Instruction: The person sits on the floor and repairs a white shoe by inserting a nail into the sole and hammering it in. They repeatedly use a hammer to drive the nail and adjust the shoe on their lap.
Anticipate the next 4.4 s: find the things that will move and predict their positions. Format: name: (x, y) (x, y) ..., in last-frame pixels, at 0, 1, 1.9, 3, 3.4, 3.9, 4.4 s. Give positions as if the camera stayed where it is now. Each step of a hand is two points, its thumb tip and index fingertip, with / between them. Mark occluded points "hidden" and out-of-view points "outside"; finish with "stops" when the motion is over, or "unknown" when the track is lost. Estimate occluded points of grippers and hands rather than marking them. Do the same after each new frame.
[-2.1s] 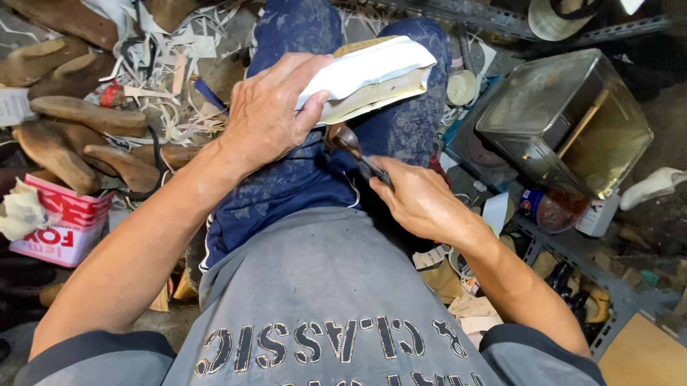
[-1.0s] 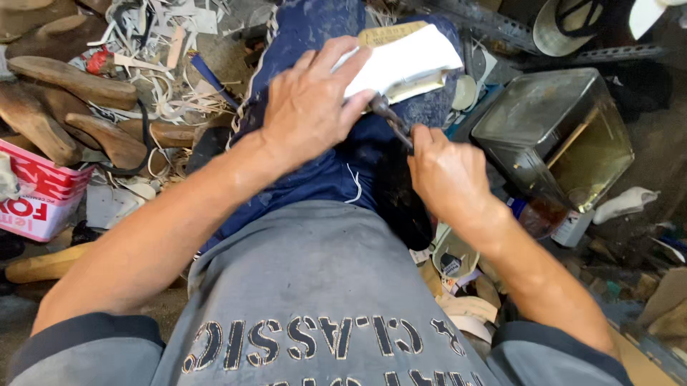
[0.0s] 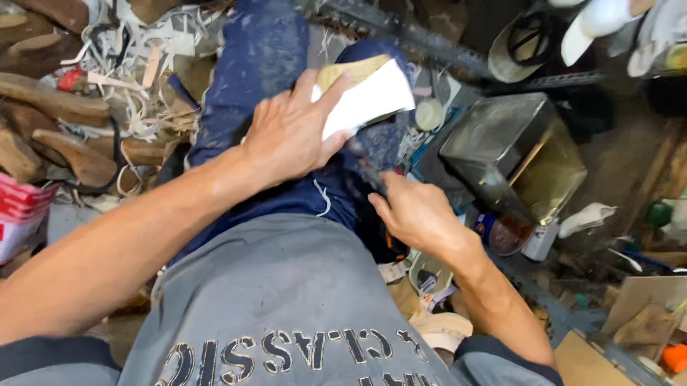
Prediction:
white shoe on a wooden last: (346, 102) (330, 89) (333, 89) (342, 82) (313, 93) (320, 96) (326, 104)
metal pincers with dark handles: (370, 174) (367, 219) stops
cobbler's hammer with wooden handle: hidden (428, 13) (368, 99) (358, 166) (444, 156) (366, 147) (450, 127)
left hand: (346, 135)/(347, 76) (324, 95)/(306, 68) (331, 105)/(315, 67) (337, 154)/(315, 76) (307, 137)/(315, 75) (317, 131)/(307, 80) (312, 145)/(316, 107)
right hand: (372, 200)/(387, 197) (413, 26)/(412, 18) (365, 100)/(373, 92) (354, 174)/(360, 157) (420, 160)/(425, 137) (343, 153)/(338, 141) (433, 123)/(431, 119)

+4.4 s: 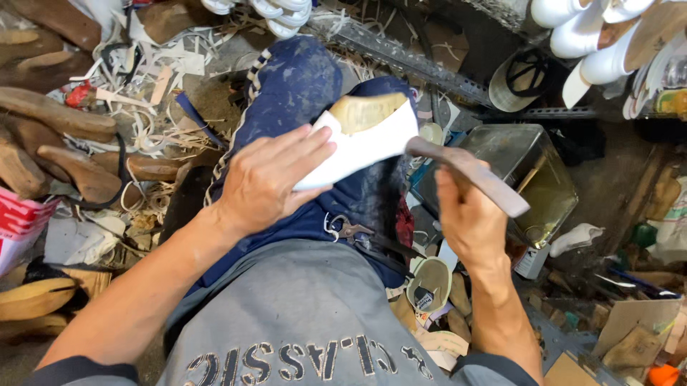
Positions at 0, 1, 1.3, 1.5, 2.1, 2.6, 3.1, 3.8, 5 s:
white shoe on a wooden last: (346, 145) (361, 144) (353, 146) (348, 144) (362, 128) (415, 145) (374, 182) (340, 131) (340, 163)
cobbler's hammer with wooden handle: (464, 172) (547, 83) (456, 167) (440, 160) outside outside stops
left hand: (330, 183)/(336, 148) (335, 180)/(332, 150) (330, 186)/(330, 162) (330, 185)/(329, 164) (369, 157)/(352, 109) (392, 177)/(451, 98) (373, 219)/(314, 134) (315, 158)/(305, 122) (325, 196)/(317, 172)
right hand: (446, 165)/(444, 160) (502, 98)/(502, 88) (413, 186)/(410, 167) (406, 176)/(392, 161) outside/(540, 1) outside (416, 147)/(415, 128) (351, 163)/(373, 129) (329, 180)/(337, 168)

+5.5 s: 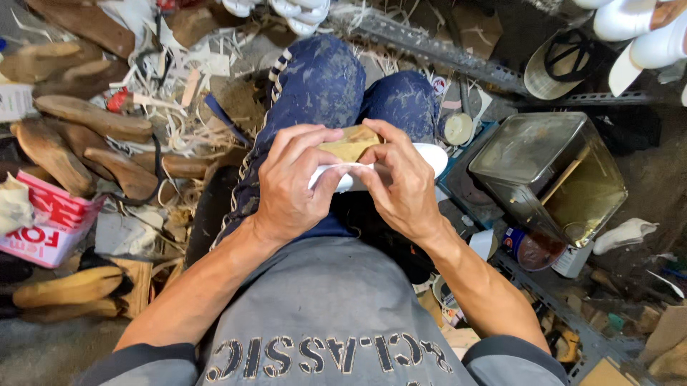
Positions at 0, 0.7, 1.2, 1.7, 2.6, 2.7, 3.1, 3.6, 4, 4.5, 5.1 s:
white shoe on a wooden last: (360, 161) (365, 160) (359, 154) (359, 150) (366, 153) (365, 152) (364, 155) (368, 148) stops
left hand: (349, 165)/(337, 163) (343, 163)/(325, 134) (334, 154)/(314, 133) (334, 150)/(314, 132) (346, 152)/(323, 123) (347, 151)/(324, 123) (345, 154)/(325, 126) (353, 156)/(331, 132) stops
right hand: (356, 164)/(366, 161) (418, 91)/(421, 62) outside outside (553, 92)/(540, 95) (531, 110)/(521, 114) (482, 134)/(475, 138) (369, 170)/(368, 175) (371, 175)/(369, 180) stops

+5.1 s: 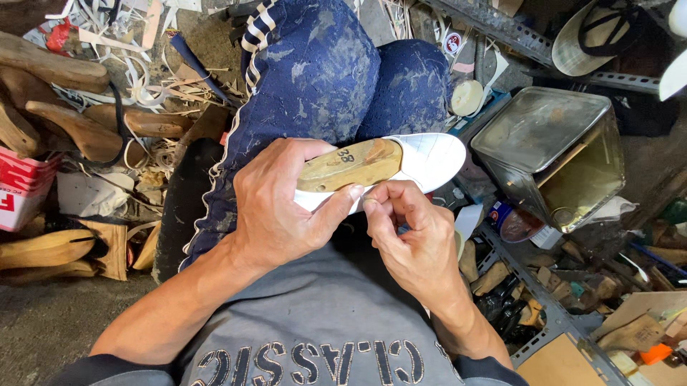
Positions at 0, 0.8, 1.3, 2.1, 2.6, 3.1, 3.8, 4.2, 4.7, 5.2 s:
white shoe on a wooden last: (371, 172) (370, 163) (360, 160) (360, 160) (365, 161) (367, 159) (382, 116) (387, 122) (375, 106) (388, 104)
metal pincers with dark handles: (392, 241) (392, 241) (392, 241) (392, 241) (392, 241) (392, 241) (392, 241) (397, 250) (379, 190) (385, 173)
cobbler's hammer with wooden handle: hidden hidden (636, 21) (557, 198) (466, 188) (541, 148) hidden hidden hidden hidden
small metal nail: (365, 194) (355, 163) (353, 162) hidden hidden (355, 158) (356, 129) (357, 108) (359, 77) hidden
left hand: (353, 184)/(326, 152) (344, 149)/(317, 127) (345, 150)/(314, 126) (348, 156)/(318, 128) (342, 151)/(321, 129) (327, 122)/(322, 120) (387, 110)/(389, 124) (363, 172)/(383, 113) (341, 126)/(359, 88) (344, 127)/(366, 98)

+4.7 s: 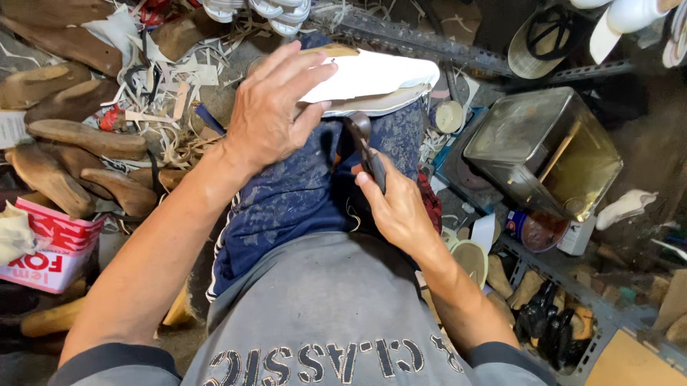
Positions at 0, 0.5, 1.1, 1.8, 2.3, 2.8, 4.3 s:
white shoe on a wooden last: (349, 79) (358, 77) (359, 67) (378, 59) (378, 84) (370, 100) (386, 115)
metal pincers with dark handles: (367, 152) (370, 140) (371, 125) (377, 125) (362, 146) (379, 154) (403, 153)
left hand: (327, 102)/(334, 66) (330, 104)/(340, 73) (339, 85)/(342, 52) (345, 87)/(347, 33) (337, 123)/(357, 48) (361, 105)/(327, 116) (364, 138)/(378, 102)
right hand: (362, 174)/(360, 156) (362, 164)/(360, 149) (371, 157)/(363, 144) (373, 145)/(371, 144) (357, 164)/(360, 166) (371, 176)/(364, 162) (418, 177)/(420, 163)

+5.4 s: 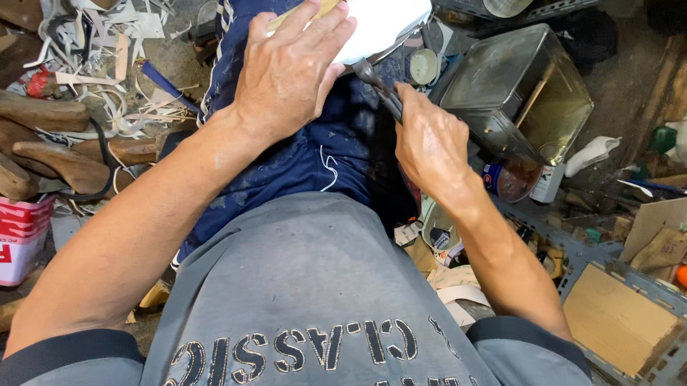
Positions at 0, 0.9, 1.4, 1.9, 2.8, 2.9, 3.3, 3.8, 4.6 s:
white shoe on a wooden last: (354, 30) (359, 34) (361, 32) (354, 30) (341, 19) (344, 13) (333, 14) (340, 8) (334, 16)
metal pincers with dark handles: (382, 91) (375, 98) (374, 91) (397, 72) (372, 124) (375, 118) (490, 86) (473, 74) (481, 93)
left hand: (335, 68)/(351, 19) (340, 68)/(353, 10) (354, 64)/(353, 13) (345, 40)/(305, 52) (309, 70)/outside (327, 69)/outside (349, 16)/(342, 23) outside (306, 51)/outside
right hand: (401, 120)/(398, 87) (385, 112)/(391, 106) (385, 116)/(389, 99) (387, 106)/(415, 65) (362, 150)/(348, 142) (373, 137)/(368, 120) (468, 118)/(476, 111) (439, 106)/(459, 81) (452, 101)/(435, 78)

